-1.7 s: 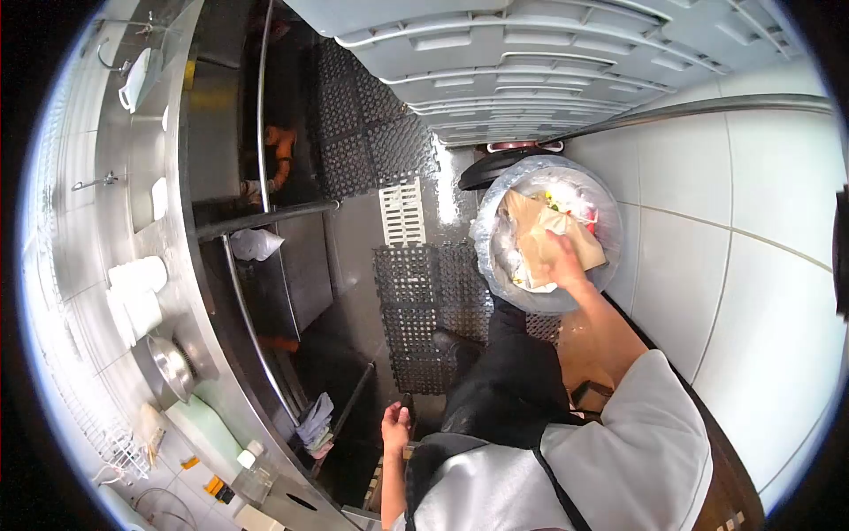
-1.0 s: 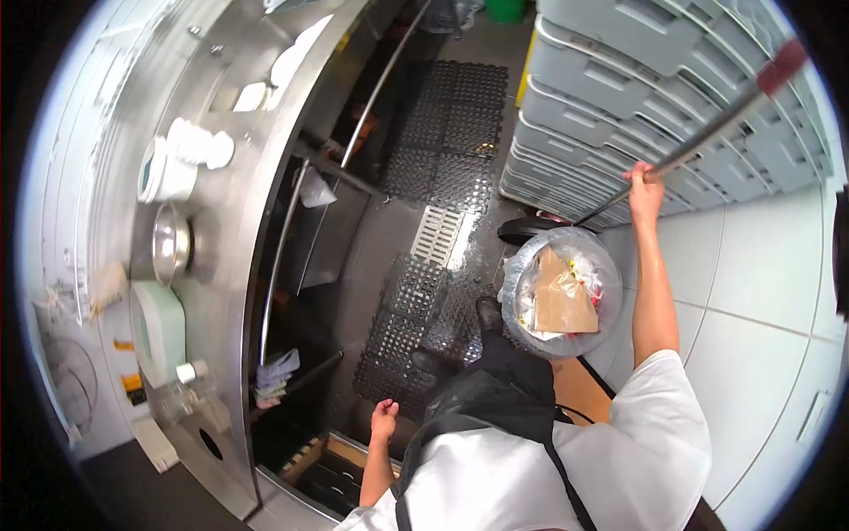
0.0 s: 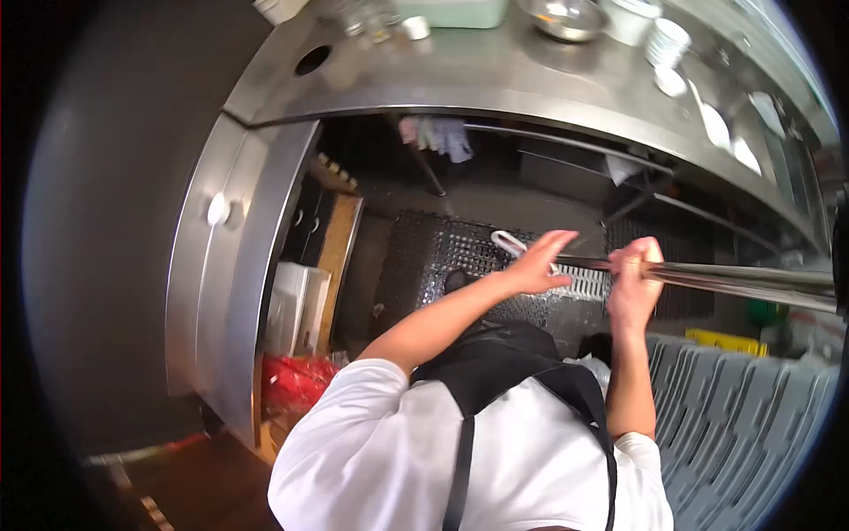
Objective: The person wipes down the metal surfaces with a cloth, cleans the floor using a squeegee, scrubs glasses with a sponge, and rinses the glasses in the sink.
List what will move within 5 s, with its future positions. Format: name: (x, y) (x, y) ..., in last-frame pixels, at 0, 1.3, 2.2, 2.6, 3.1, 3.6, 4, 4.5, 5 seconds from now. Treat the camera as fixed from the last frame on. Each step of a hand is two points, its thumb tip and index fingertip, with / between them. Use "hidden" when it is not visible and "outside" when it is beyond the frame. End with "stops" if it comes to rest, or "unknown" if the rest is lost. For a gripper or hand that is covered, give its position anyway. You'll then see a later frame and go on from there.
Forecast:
long-handled floor brush with metal pole and maroon-white head: (637, 269) (359, 177) (439, 151) (409, 129) (357, 114) (330, 103) (360, 131) (350, 166) (468, 290)
left hand: (571, 275)/(573, 237) (364, 169)/(357, 189) (436, 153)/(430, 167) (411, 126)/(401, 140) (357, 136)/(348, 127) (336, 104)/(327, 103) (353, 127)/(347, 119) (362, 164)/(356, 158) (472, 282)/(455, 279)
right hand: (633, 240)/(625, 254) (274, 138)/(292, 131) (398, 51)/(423, 60) (367, 62)/(397, 62) (296, 70)/(302, 74) (218, 72)/(238, 63) (315, 110)/(319, 112) (265, 171)/(272, 169) (401, 496)/(444, 447)

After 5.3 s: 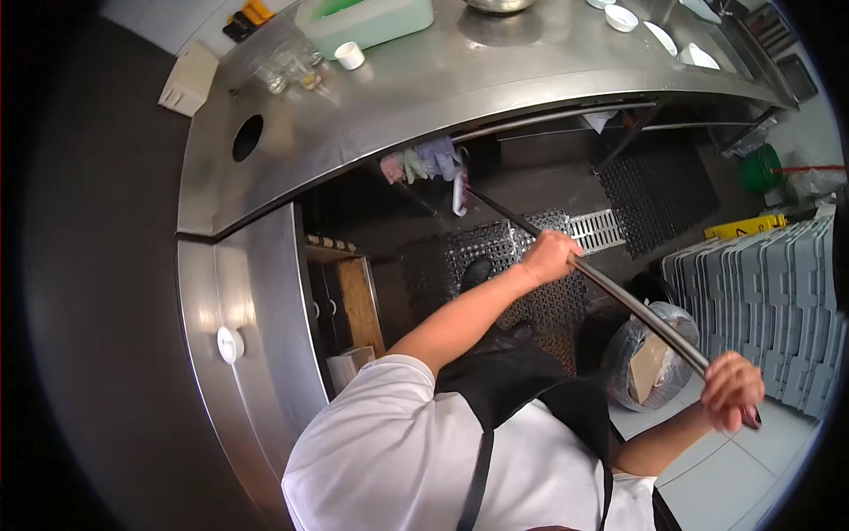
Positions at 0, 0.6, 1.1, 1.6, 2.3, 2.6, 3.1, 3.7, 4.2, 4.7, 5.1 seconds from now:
long-handled floor brush with metal pole and maroon-white head: (584, 268) (464, 175) (506, 181) (565, 251) (470, 194) (476, 163) (502, 208) (555, 200) (624, 207) (640, 229) (662, 253)
left hand: (577, 255)/(574, 256) (453, 176)/(446, 171) (505, 178)/(498, 171) (556, 237)/(548, 230) (478, 188)/(467, 186) (506, 171)/(498, 169) (534, 215)/(518, 220) (573, 206)/(559, 215) (634, 228)/(621, 226) (636, 241)/(623, 239) (650, 270)/(642, 263)
right hand: (729, 432)/(726, 405) (489, 171)/(491, 171) (529, 211)/(532, 209) (619, 321)/(617, 334) (496, 189)/(497, 218) (495, 105)/(516, 151) (590, 184)/(597, 241) (671, 210)/(676, 255) (733, 238)/(724, 271) (730, 252)/(720, 290) (775, 360)/(748, 378)

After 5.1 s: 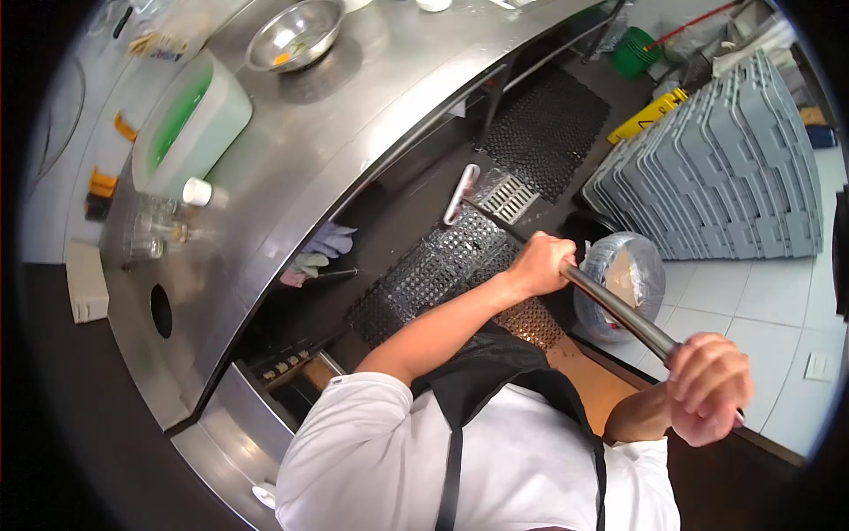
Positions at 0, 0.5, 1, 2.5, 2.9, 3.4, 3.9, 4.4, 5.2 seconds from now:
long-handled floor brush with metal pole and maroon-white head: (574, 275) (598, 257) (566, 282) (652, 356) (679, 420) (704, 390) (766, 331) (813, 235) (812, 193)
left hand: (572, 264)/(561, 264) (591, 253)/(581, 248) (557, 267)/(547, 269) (627, 344)/(628, 313) (503, 320)/(492, 291) (379, 350)/(368, 341) (415, 321)/(409, 316) (460, 309)/(451, 306) (495, 264)/(487, 261)
right hand: (720, 397)/(700, 398) (723, 335)/(703, 352) (684, 349)/(667, 364) (736, 460)/(718, 462) (758, 441)/(739, 444) (759, 388)/(736, 389) unknown

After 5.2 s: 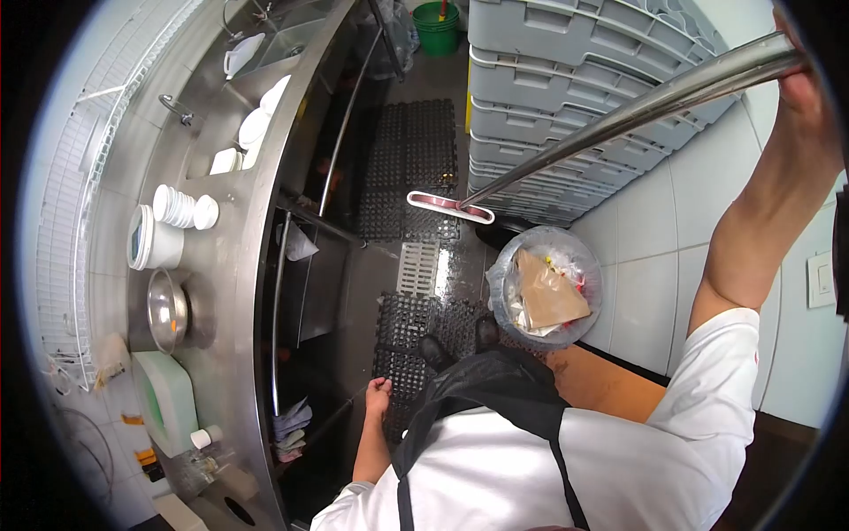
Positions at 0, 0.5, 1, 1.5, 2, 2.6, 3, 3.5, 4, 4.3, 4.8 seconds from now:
long-handled floor brush with metal pole and maroon-white head: (610, 123) (579, 115) (615, 130) (645, 147) (658, 144) (599, 189) (602, 186) (622, 176) (657, 197) (631, 197) (631, 197)
left hand: (390, 381)/(386, 379) (393, 400)/(388, 400) (387, 391)/(383, 389) (387, 392)/(383, 391) (390, 387)/(385, 385) (398, 392)/(395, 391) (388, 406)/(384, 407) (385, 403)/(381, 402) (388, 404)/(384, 404) (376, 390)/(373, 390) (386, 409)/(381, 410)

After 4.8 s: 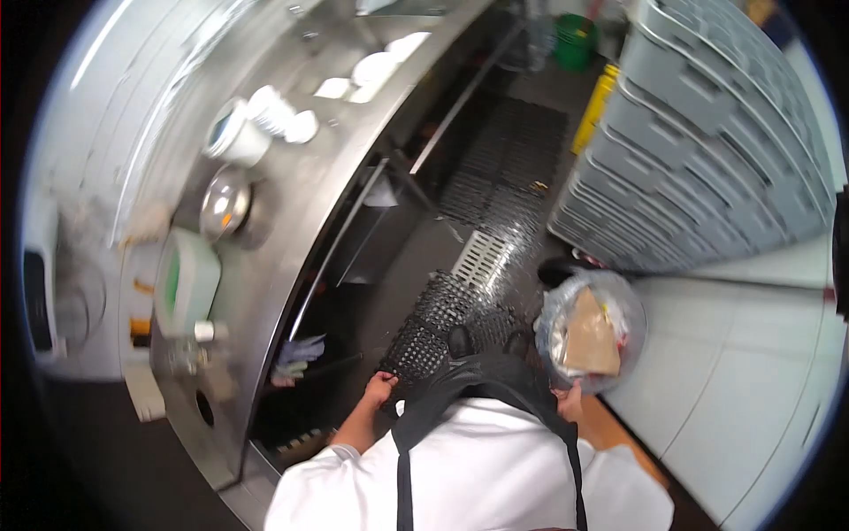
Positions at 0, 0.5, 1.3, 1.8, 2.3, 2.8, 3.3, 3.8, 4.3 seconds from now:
blue-green scrub sponge: (220, 127) (220, 127) (220, 127) (220, 127) (220, 127) (221, 131) (245, 105) (180, 287) (177, 380)
tall clear drinking glass: (183, 353) (183, 353) (183, 353) (183, 353) (183, 353) (183, 353) (183, 353) (188, 357) (193, 393)
left hand: (397, 378)/(391, 377) (409, 340)/(400, 336) (388, 403)/(389, 408) (405, 435)/(410, 440) (329, 445)/(330, 447) (323, 453)/(326, 454) (223, 407)/(220, 409) (199, 350)/(196, 356) (185, 393)/(192, 384)
right hand: (578, 375)/(564, 372) (592, 368)/(580, 375) (507, 269)/(518, 276) (404, 283)/(411, 281) (192, 290)/(190, 284) (226, 138)/(228, 119) (237, 105)/(241, 92) (177, 287)/(178, 274) (184, 389)/(177, 375)

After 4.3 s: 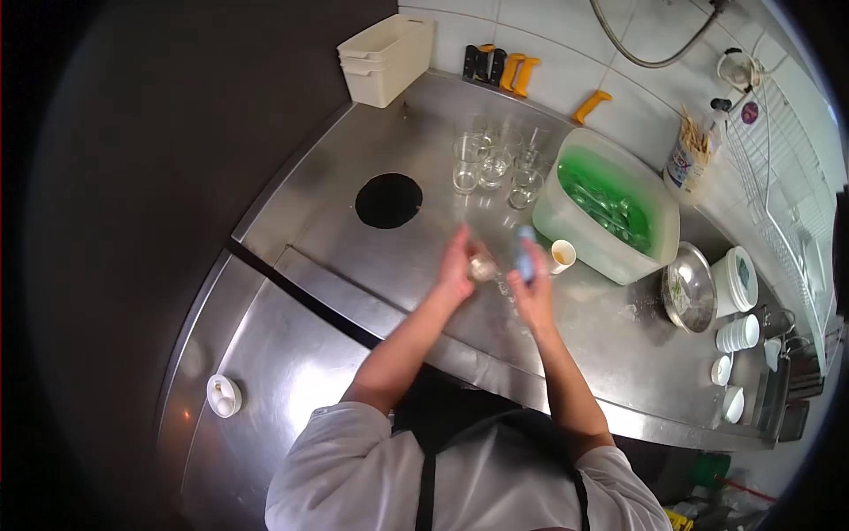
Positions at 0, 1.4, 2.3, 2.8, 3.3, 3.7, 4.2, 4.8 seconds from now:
blue-green scrub sponge: (525, 255) (515, 334) (511, 329) (523, 319) (522, 322) (522, 332) (679, 293) (609, 361)
tall clear drinking glass: (482, 267) (527, 335) (517, 322) (532, 317) (529, 318) (540, 327) (610, 284) (617, 280)
left hand: (463, 224)/(478, 237) (505, 339)/(519, 320) (501, 326)/(511, 309) (506, 317)/(517, 299) (511, 316)/(515, 302) (511, 326)/(520, 308) (602, 309)/(590, 280) (575, 260)/(559, 237)
right hand: (508, 272)/(527, 243) (535, 387)/(536, 354) (532, 373)/(527, 332) (523, 330)/(521, 321) (530, 333)/(529, 329) (539, 350)/(534, 332) (674, 289)/(680, 285) (605, 366)/(615, 361)

